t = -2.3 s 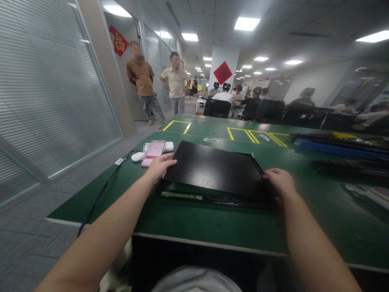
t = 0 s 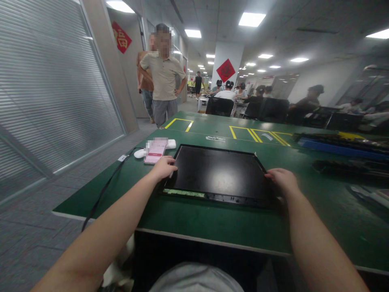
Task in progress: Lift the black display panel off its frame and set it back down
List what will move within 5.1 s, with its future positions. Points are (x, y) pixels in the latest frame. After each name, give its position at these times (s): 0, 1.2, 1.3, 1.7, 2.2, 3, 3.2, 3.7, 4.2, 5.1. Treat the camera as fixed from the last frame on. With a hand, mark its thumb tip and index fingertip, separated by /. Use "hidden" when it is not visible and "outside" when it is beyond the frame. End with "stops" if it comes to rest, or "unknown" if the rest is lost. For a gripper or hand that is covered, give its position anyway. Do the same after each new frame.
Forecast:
left hand: (179, 169)/(178, 165) (187, 190)/(195, 176) (187, 190)/(195, 176) (187, 191)/(195, 177) (187, 191)/(195, 178) (188, 193)/(196, 179) (188, 193)/(196, 180) (183, 168)/(185, 163) (173, 166)/(180, 161) (177, 160)/(177, 152)
right hand: (269, 172)/(267, 173) (259, 174)/(252, 168) (258, 175)/(252, 169) (258, 176)/(251, 171) (258, 176)/(251, 171) (257, 176)/(250, 172) (257, 176)/(250, 173) (266, 171)/(260, 169) (265, 175)/(263, 174) (266, 175)/(265, 174)

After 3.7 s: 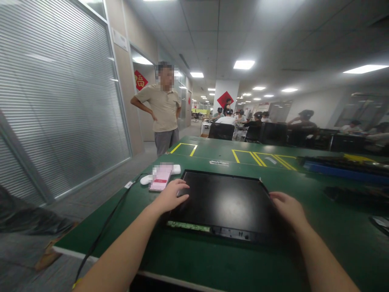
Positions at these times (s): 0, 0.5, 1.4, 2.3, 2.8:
left hand: (188, 196)/(190, 190) (177, 193)/(185, 188) (182, 186)/(182, 178) (189, 191)/(189, 182) (191, 190)/(189, 182)
right hand: (274, 199)/(268, 196) (275, 204)/(272, 201) stops

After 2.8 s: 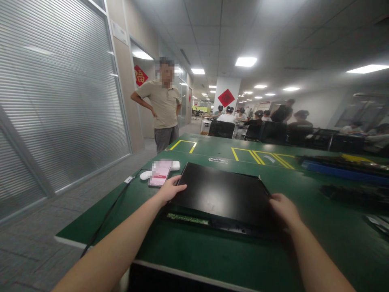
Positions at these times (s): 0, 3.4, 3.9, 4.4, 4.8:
black display panel: (222, 193) (291, 188) (287, 187) (285, 182) (264, 172)
left hand: (189, 186)/(188, 178) (189, 187)/(188, 184) (190, 188)/(189, 185) (190, 187)/(188, 183) (185, 176)/(185, 177)
right hand: (271, 200)/(271, 196) (308, 203)/(313, 200) (303, 200)/(306, 196) (307, 194)/(311, 192) (307, 190)/(308, 184)

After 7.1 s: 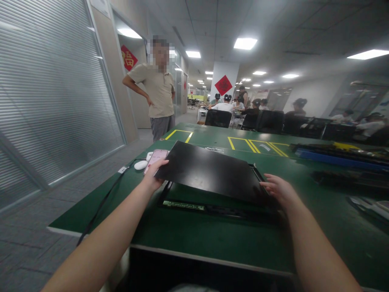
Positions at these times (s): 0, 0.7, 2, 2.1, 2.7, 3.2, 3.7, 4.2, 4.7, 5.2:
black display panel: (210, 170) (213, 171) (217, 176) stops
left hand: (170, 162)/(173, 157) (173, 164)/(175, 158) (179, 168)/(181, 161) (179, 168)/(181, 161) (180, 169)/(182, 163) (180, 170)/(183, 164) (181, 170)/(183, 165) (182, 170)/(184, 166) (184, 173)/(184, 169) (183, 171)/(183, 165)
right hand: (266, 180)/(264, 176) (266, 181)/(265, 179) (271, 181)/(271, 182) (271, 181)/(270, 182) (270, 183)/(269, 183) (270, 184)/(268, 185) stops

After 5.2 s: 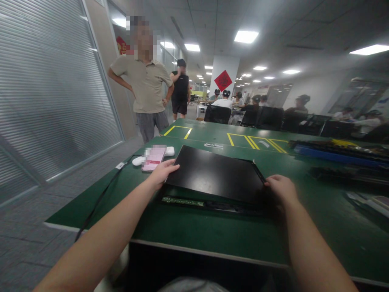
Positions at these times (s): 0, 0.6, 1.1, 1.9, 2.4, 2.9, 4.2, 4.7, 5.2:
left hand: (182, 167)/(182, 160) (179, 165)/(180, 159) (180, 169)/(179, 165) (178, 174)/(178, 172) (176, 175)/(177, 175) (175, 175)/(177, 175) (182, 195)/(189, 178) (177, 197)/(189, 179) (178, 196)/(190, 182)
right hand: (269, 181)/(266, 182) (268, 181)/(266, 181) (269, 181)/(266, 181) (268, 180)/(266, 181) (268, 180)/(266, 181) (268, 181)/(267, 181) (254, 183)/(249, 175) (253, 185)/(248, 177) (253, 186)/(247, 179)

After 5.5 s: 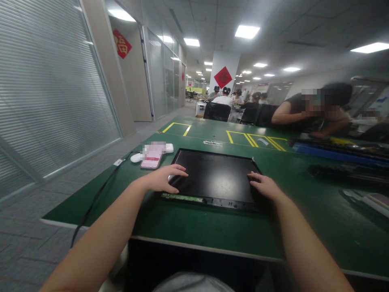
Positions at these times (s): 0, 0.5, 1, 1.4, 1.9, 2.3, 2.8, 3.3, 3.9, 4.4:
left hand: (178, 191)/(188, 177) (173, 171)/(176, 167) (169, 171)/(175, 168) (168, 172)/(176, 167) (168, 171)/(177, 164) (168, 172)/(178, 162) (172, 171)/(177, 158) (173, 165)/(173, 156) (177, 163)/(178, 157) (176, 166)/(179, 159)
right hand: (252, 183)/(247, 176) (265, 179)/(261, 177) (263, 181)/(260, 181) stops

